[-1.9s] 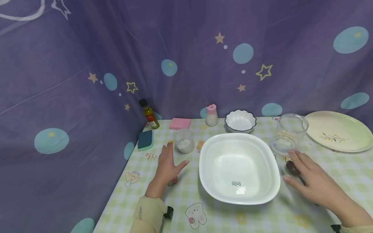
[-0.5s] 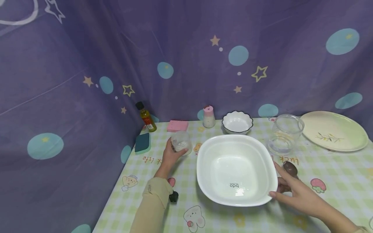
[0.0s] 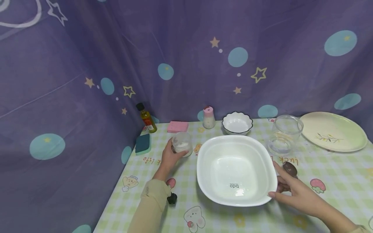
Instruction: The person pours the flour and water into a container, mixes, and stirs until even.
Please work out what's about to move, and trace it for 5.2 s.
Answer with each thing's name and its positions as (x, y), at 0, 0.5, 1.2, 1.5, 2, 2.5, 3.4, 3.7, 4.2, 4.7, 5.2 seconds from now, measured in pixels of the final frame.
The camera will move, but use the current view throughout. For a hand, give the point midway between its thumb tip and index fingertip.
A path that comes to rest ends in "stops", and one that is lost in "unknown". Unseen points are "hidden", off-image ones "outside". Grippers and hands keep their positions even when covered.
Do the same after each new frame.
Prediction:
small translucent flour cup: (182, 144) (183, 139) (206, 142) (215, 146) (222, 149) (224, 151) (220, 150) (215, 147) (206, 141) (189, 132) (177, 133)
left hand: (177, 143) (179, 139) (198, 141) (207, 145) (216, 146) (218, 150) (212, 150) (208, 146) (200, 141) (186, 133) (174, 133)

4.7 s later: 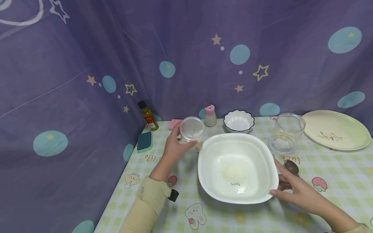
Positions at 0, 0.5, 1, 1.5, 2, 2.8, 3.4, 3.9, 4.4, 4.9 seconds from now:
small translucent flour cup: (191, 130) (179, 131) (180, 136) (181, 139) (183, 143) stops
left hand: (187, 131) (175, 131) (176, 137) (177, 138) (177, 141) (173, 150) (199, 168) stops
right hand: (268, 174) (268, 174) (267, 174) (268, 174) (268, 174) (268, 174) (276, 162) (296, 140) (290, 132) (285, 131)

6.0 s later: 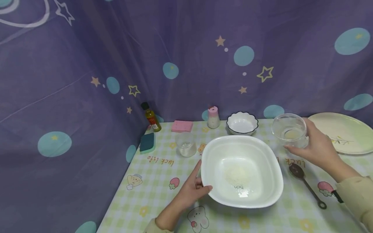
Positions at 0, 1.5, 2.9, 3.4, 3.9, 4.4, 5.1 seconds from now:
large clear water cup: (290, 131) (272, 141) (269, 142) (269, 141) (269, 141) (269, 141) (271, 138)
right hand: (287, 133) (274, 140) (270, 141) (269, 141) (269, 141) (269, 141) (273, 137)

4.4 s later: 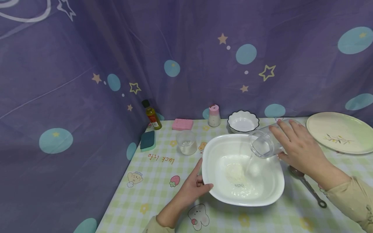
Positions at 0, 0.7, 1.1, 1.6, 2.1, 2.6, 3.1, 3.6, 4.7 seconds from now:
large clear water cup: (270, 140) (272, 137) (281, 133) (294, 128) (293, 131) stops
right hand: (271, 140) (274, 136) (282, 133) (291, 128) (290, 127) (287, 130) (290, 132) (299, 136) (310, 184)

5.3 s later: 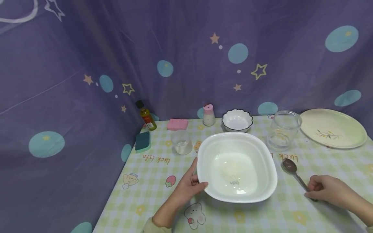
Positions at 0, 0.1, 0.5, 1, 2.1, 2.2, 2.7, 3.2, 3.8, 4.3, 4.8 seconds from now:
dark brown spoon: (298, 178) (298, 178) (295, 178) (297, 171) (279, 144) (274, 145) (257, 150) (249, 151) (237, 160) (245, 156) (249, 170)
right hand: (303, 192) (303, 192) (304, 191) (306, 180) (293, 150) (287, 150) (267, 145) (255, 146) (240, 154) (247, 152) (251, 161)

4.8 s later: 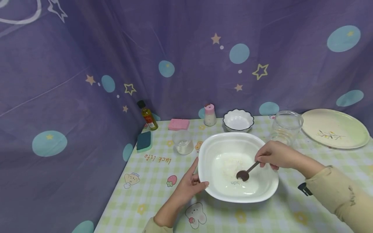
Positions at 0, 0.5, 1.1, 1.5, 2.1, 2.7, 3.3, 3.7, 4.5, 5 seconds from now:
dark brown spoon: (250, 170) (237, 167) (246, 160) (247, 168) (232, 167) (237, 155) (251, 158) (247, 169) (245, 156) (256, 162)
right hand: (252, 161) (240, 160) (249, 155) (250, 161) (234, 161) (241, 151) (254, 152) (250, 161) (248, 151) (258, 154)

